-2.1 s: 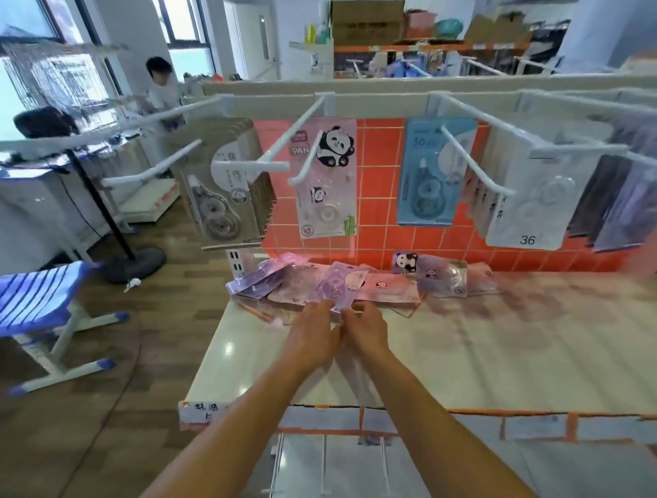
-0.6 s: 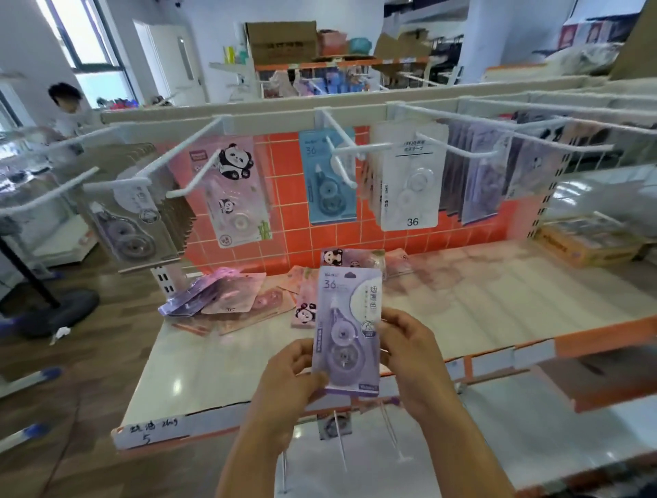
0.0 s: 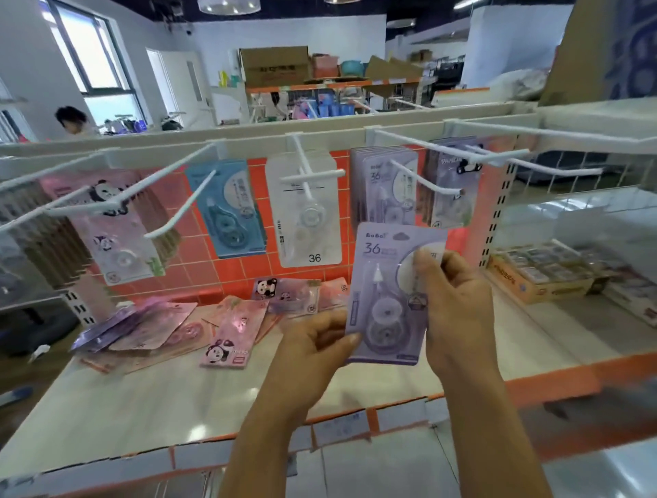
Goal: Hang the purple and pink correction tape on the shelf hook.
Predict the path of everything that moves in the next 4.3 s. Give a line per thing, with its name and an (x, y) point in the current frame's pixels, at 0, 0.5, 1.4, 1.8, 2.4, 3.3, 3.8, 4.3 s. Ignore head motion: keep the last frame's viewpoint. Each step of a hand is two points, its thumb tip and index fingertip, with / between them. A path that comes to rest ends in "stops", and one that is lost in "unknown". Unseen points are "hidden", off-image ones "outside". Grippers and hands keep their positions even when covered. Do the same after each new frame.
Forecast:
purple 36 correction tape pack: (393, 294) (456, 259) (405, 225) (389, 208) (402, 211) stops
pink panda correction tape pack: (234, 334) (234, 334) (234, 334) (234, 334) (234, 334) (244, 331) (215, 336) (104, 331)
left hand: (357, 338)/(376, 323) (415, 309)/(433, 289) (384, 260)/(397, 250) (374, 236)/(378, 240) (355, 299)/(358, 294) (235, 350)/(217, 331) (215, 363)/(218, 321) (99, 368)/(111, 344)
right hand: (419, 248)/(405, 259) (485, 209)/(474, 221) (417, 190)/(426, 199) (400, 174)/(406, 185) (380, 288)/(385, 285) (247, 353)/(256, 331) (220, 308)/(218, 307) (120, 287)/(114, 284)

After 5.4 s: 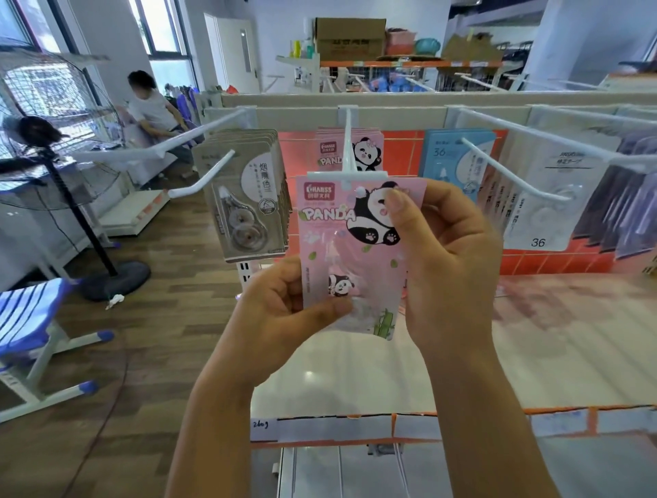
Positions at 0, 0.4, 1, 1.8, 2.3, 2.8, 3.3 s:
pink panda correction tape pack: (356, 257) (350, 243) (351, 193) (337, 196) stops
purple panda correction tape pack: (453, 275) (453, 275) (453, 275) (449, 282) (446, 287) (489, 307) (534, 318)
left hand: (350, 306)/(354, 269) (350, 265)/(342, 255) (351, 216)/(347, 228) (432, 293)/(422, 282) (434, 319)/(424, 302) (474, 335)/(475, 320) (522, 352)/(526, 330)
right hand: (388, 195)/(388, 189) (369, 206)/(373, 203) (375, 218)/(372, 226) (441, 271)/(439, 272) (440, 290)/(458, 279) (482, 305)/(497, 308) (568, 306)/(567, 299)

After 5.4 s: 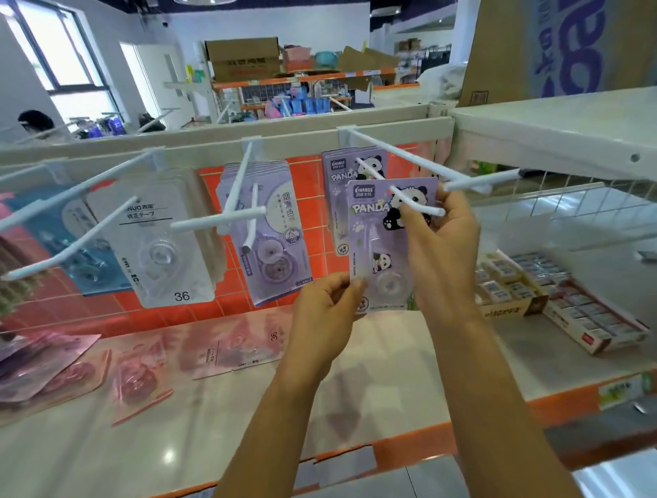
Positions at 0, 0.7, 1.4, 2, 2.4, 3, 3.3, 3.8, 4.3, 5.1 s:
purple panda correction tape pack: (390, 244) (360, 206) stops
white JINUO correction tape pack: (241, 347) (241, 347) (237, 350) (227, 374) (213, 400) (118, 360) (69, 354) (83, 340) (72, 335) (147, 252)
left hand: (367, 275)/(367, 295) (357, 260)/(360, 277) (266, 369)/(242, 342) (219, 411)/(233, 395) (202, 416)/(186, 375) (131, 441)/(130, 406) (99, 439)/(93, 400) (104, 431)/(100, 394) (110, 421)/(116, 385) (167, 319)/(172, 317)
right hand: (400, 196)/(407, 186) (369, 198)/(383, 200) (279, 353)/(274, 328) (223, 385)/(253, 356) (226, 381)/(234, 380) (165, 352)/(140, 363) (104, 353)/(106, 355) (141, 333)/(127, 333) (118, 285)/(107, 291) (201, 302)/(208, 288)

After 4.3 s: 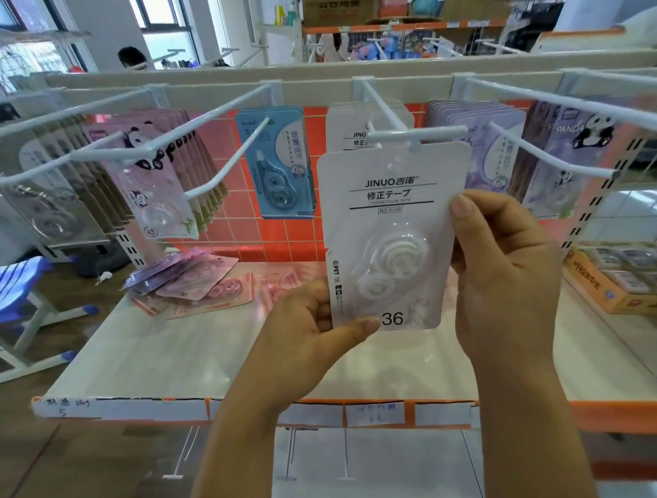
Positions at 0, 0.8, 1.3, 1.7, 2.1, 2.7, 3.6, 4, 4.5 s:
white JINUO correction tape pack: (390, 238) (368, 180) stops
pink 36 correction tape pack: (277, 291) (277, 291) (284, 300) (306, 317) (297, 319) (324, 349) (298, 430) (329, 435) (354, 497)
left hand: (378, 323)/(380, 294) (349, 250)/(349, 249) (298, 323)/(280, 300) (290, 323)/(289, 321) (270, 346)/(271, 333) (286, 400)/(297, 387) (264, 490)/(276, 479) (294, 495)/(304, 470) outside
right hand: (451, 197)/(447, 201) (381, 240)/(383, 228) (313, 305)/(311, 297) (296, 321)/(290, 325) (309, 347)/(292, 332) (343, 382)/(324, 361) (330, 474)/(314, 451) (363, 491)/(347, 468) outside

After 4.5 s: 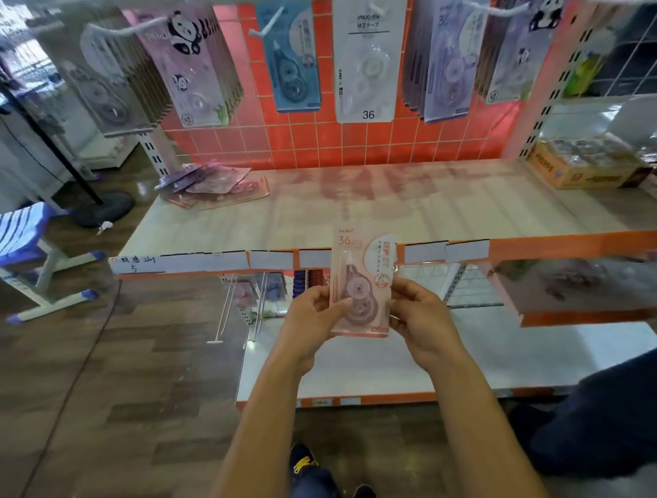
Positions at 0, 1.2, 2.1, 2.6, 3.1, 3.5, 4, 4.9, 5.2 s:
pink 36 correction tape pack: (362, 282) (352, 366) (352, 345) (346, 310) (346, 295) stops
left hand: (352, 296)/(347, 292) (350, 373)/(347, 369) (344, 341)/(341, 337) (338, 305)/(339, 307) (336, 293)/(329, 284) (345, 303)/(347, 291) (315, 297)/(322, 287) (231, 222)/(217, 206) (225, 229)/(219, 219)
right hand: (383, 297)/(375, 278) (360, 351)/(357, 350) (360, 331)/(360, 332) (355, 302)/(355, 304) (357, 289)/(355, 282) (358, 308)/(357, 302) (325, 307)/(319, 290) (237, 221)/(246, 197) (243, 214)/(246, 201)

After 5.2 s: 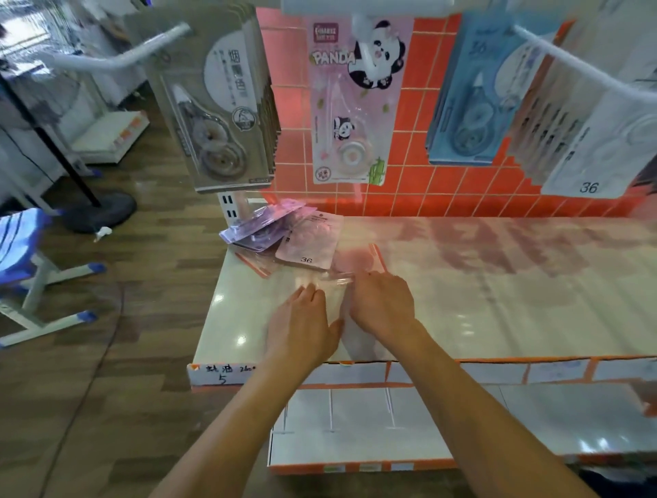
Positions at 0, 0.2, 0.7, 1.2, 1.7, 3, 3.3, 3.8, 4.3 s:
pink 36 correction tape pack: (344, 266) (348, 291) (360, 300) (449, 293) (562, 405) (451, 440) (442, 428) (436, 424) (422, 358)
left hand: (342, 311)/(324, 290) (341, 329)/(329, 317) (342, 338)/(344, 319) (458, 354)/(453, 321) (556, 443)/(569, 419) (447, 449)/(446, 441) (437, 435)/(438, 427) (430, 430)/(428, 420) (421, 367)/(422, 374)
right hand: (361, 288)/(357, 266) (361, 291)/(367, 272) (361, 314)/(386, 285) (450, 297)/(478, 282) (605, 367)/(604, 366) (454, 415)/(458, 417) (444, 406)/(444, 404) (442, 403)/(441, 400) (430, 353)/(431, 347)

